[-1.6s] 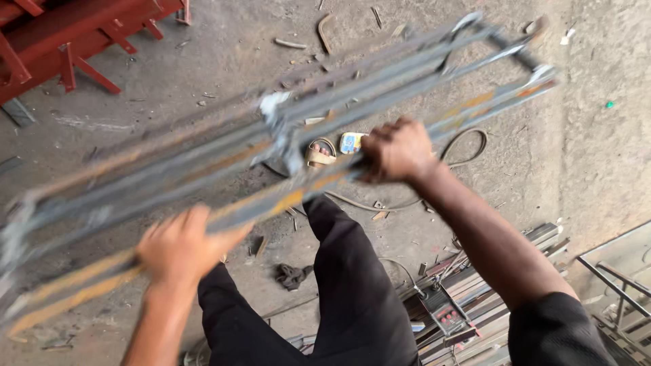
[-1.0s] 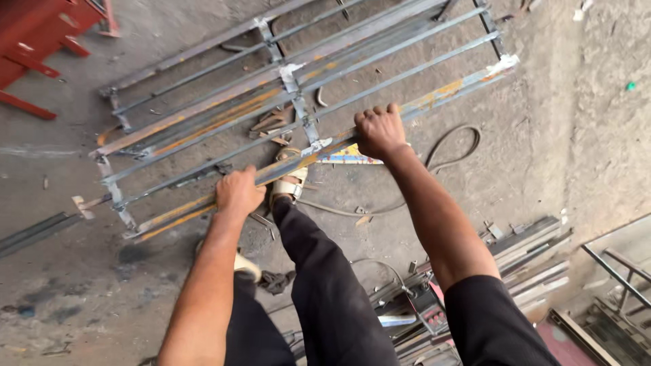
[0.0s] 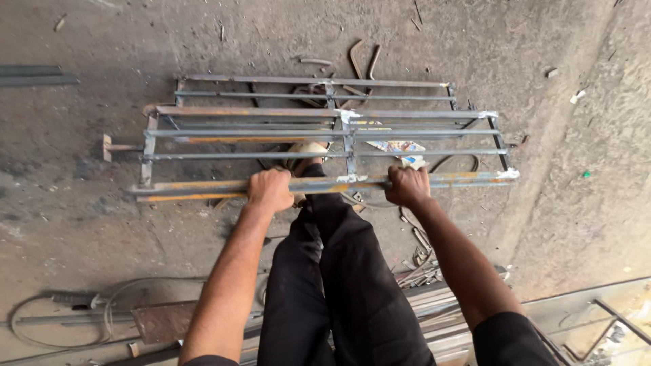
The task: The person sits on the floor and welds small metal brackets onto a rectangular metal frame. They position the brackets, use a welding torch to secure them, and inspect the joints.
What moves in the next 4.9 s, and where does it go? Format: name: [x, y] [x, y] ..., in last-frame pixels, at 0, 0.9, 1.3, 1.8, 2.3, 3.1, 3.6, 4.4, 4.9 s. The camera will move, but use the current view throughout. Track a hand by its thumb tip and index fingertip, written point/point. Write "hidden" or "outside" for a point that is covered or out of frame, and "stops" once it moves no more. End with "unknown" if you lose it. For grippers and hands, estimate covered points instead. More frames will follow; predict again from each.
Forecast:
two-panel barred steel frame: [341, 130] [357, 66] outside [380, 42] [367, 41] [382, 64] [415, 28] [415, 23] outside
left hand: [289, 196]/[286, 187] [294, 92]/[277, 69] [333, 37]/[323, 11] [326, 87]/[324, 85] [313, 105]/[306, 93] [336, 145]/[332, 138] [356, 91]/[356, 81] [359, 93]/[351, 76] [288, 199]/[270, 189]
right hand: [391, 189]/[395, 183] [425, 92]/[430, 79] [455, 10]/[469, 5] [418, 65]/[424, 54] [401, 85]/[408, 70] [414, 136]/[424, 129] [442, 76]/[453, 67] [434, 94]/[445, 76] [395, 149]/[407, 131]

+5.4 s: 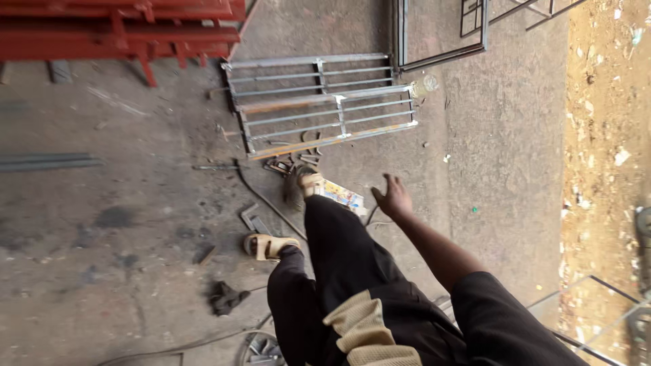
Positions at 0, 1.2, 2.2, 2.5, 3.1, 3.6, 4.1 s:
left hand: [186, 321]/[169, 329] outside unknown
right hand: [370, 190]/[383, 173] outside outside outside outside outside outside

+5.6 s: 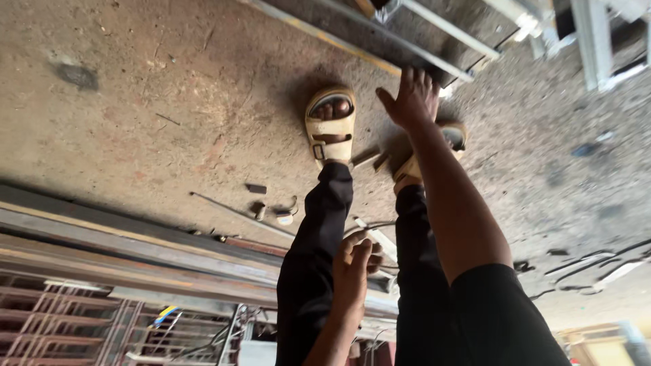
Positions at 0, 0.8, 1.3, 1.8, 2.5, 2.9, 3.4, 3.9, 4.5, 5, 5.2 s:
narrow rectangular barred steel frame: [381, 25] [379, 175] [411, 220] [568, 244] [557, 199] [531, 184] [563, 225] stops
low rusty mesh stool: [451, 298] [451, 298] [451, 298] [451, 298] [451, 298] [451, 298] [443, 294] [471, 304] [504, 308] stops
left hand: [366, 241]/[367, 232] [195, 185]/[248, 147] [353, 166]/[351, 163] [577, 238]/[567, 244] [580, 205]/[570, 202] [540, 205]/[521, 194] [554, 249]/[532, 233] [556, 314]/[547, 307] [539, 298]/[532, 291] [513, 299]/[511, 288] [516, 298]/[519, 287]
right hand: [382, 90]/[407, 67] [467, 323]/[485, 313] [476, 331]/[485, 318] [598, 348]/[624, 355] [503, 333]/[499, 331] [481, 333]/[477, 328] [452, 281]/[433, 290] [454, 290]/[444, 293] [429, 232]/[421, 233] [474, 250]/[467, 250] [500, 264]/[493, 264]

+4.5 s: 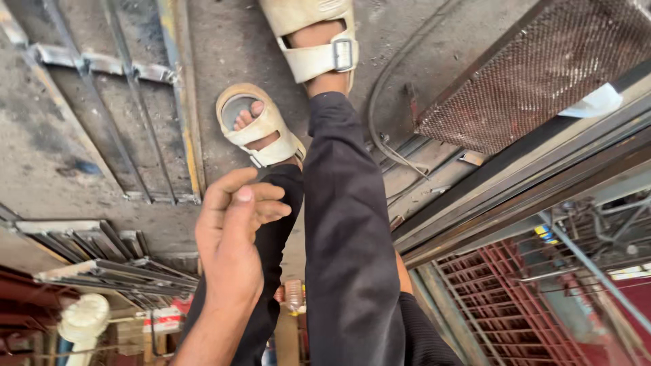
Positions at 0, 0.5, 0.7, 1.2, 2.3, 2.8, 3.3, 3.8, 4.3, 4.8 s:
narrow rectangular barred steel frame: [102, 69] [102, 69] [102, 69] [102, 69] [88, 83] [116, 61] [50, 18] outside outside [14, 18]
left hand: [249, 195]/[258, 178] [301, 205]/[290, 185] [291, 208]/[269, 190] [265, 229]/[239, 208] [49, 124]/[23, 118] [172, 124]/[115, 124] [134, 92]/[73, 89] [111, 69]/[39, 71] [104, 75]/[41, 80] [111, 85]/[36, 86]
right hand: [336, 130]/[347, 130] [320, 101]/[338, 92] [307, 88]/[329, 70] outside outside outside outside outside outside outside

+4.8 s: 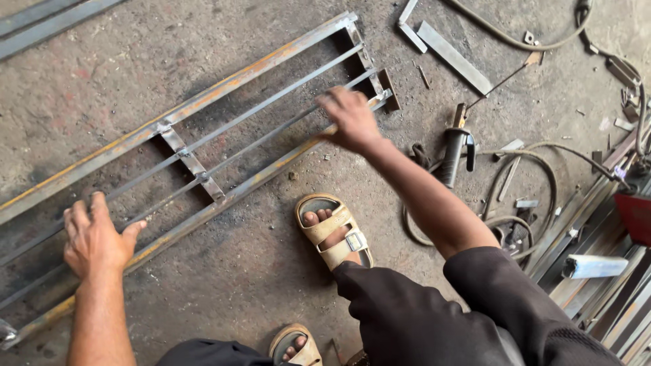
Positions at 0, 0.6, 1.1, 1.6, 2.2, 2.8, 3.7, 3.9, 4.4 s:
rusty angle-iron bracket: [390, 89] [392, 97] [451, 167] [508, 182] [436, 146] [493, 164] [596, 232] [604, 247] [597, 238]
short steel angle bracket: hidden hidden hidden hidden [492, 268] [494, 266] [587, 293] [555, 257] [540, 226]
left hand: [144, 222]/[93, 190] [57, 278]/[31, 282] [354, 200]/[336, 156] [504, 171]/[503, 130] [417, 133]/[410, 105] [461, 153]/[460, 118] [552, 215]/[560, 174] [559, 229]/[570, 192] [552, 222]/[559, 186]
right hand: [321, 131]/[326, 95] [405, 109]/[409, 106] [447, 179]/[438, 182] [474, 201]/[459, 195] [507, 267]/[504, 264] [491, 273]/[489, 278] [589, 293]/[582, 290] [566, 264]/[552, 257] [542, 227]/[532, 224]

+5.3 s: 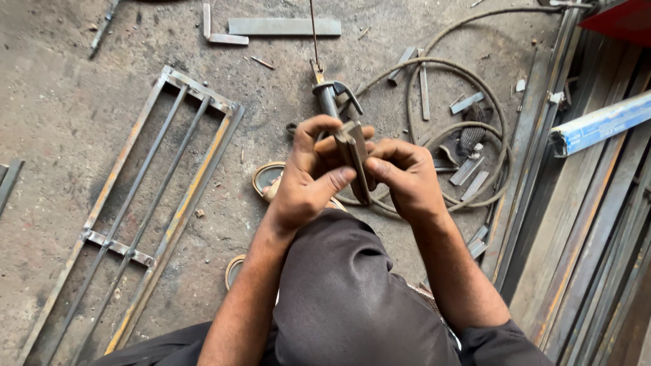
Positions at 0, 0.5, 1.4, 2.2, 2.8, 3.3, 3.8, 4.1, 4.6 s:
rusty angle-iron bracket: [351, 165] [357, 169] [298, 152] [348, 156] [331, 158] [328, 163] [227, 134] [226, 131] [216, 125]
short steel angle bracket: [363, 155] [367, 157] [426, 173] hidden hidden hidden hidden hidden hidden
short steel angle bracket: [467, 170] [467, 170] [467, 170] [455, 142] [345, 164] [337, 153] [299, 110] [260, 85] [261, 88]
left hand: [351, 171]/[339, 123] [353, 171]/[345, 128] [292, 149]/[275, 122] [342, 157]/[337, 116] [325, 157]/[320, 118] [321, 162]/[313, 117] [215, 142]/[196, 114] [210, 138]/[200, 116] [223, 125]/[212, 123]
right hand: [372, 164]/[368, 162] [376, 163]/[373, 164] [432, 175]/[430, 178] [463, 161]/[456, 169] [350, 168]/[360, 176] [345, 172]/[351, 174] [311, 110]/[317, 115] [265, 107]/[270, 101] [232, 127]/[226, 121]

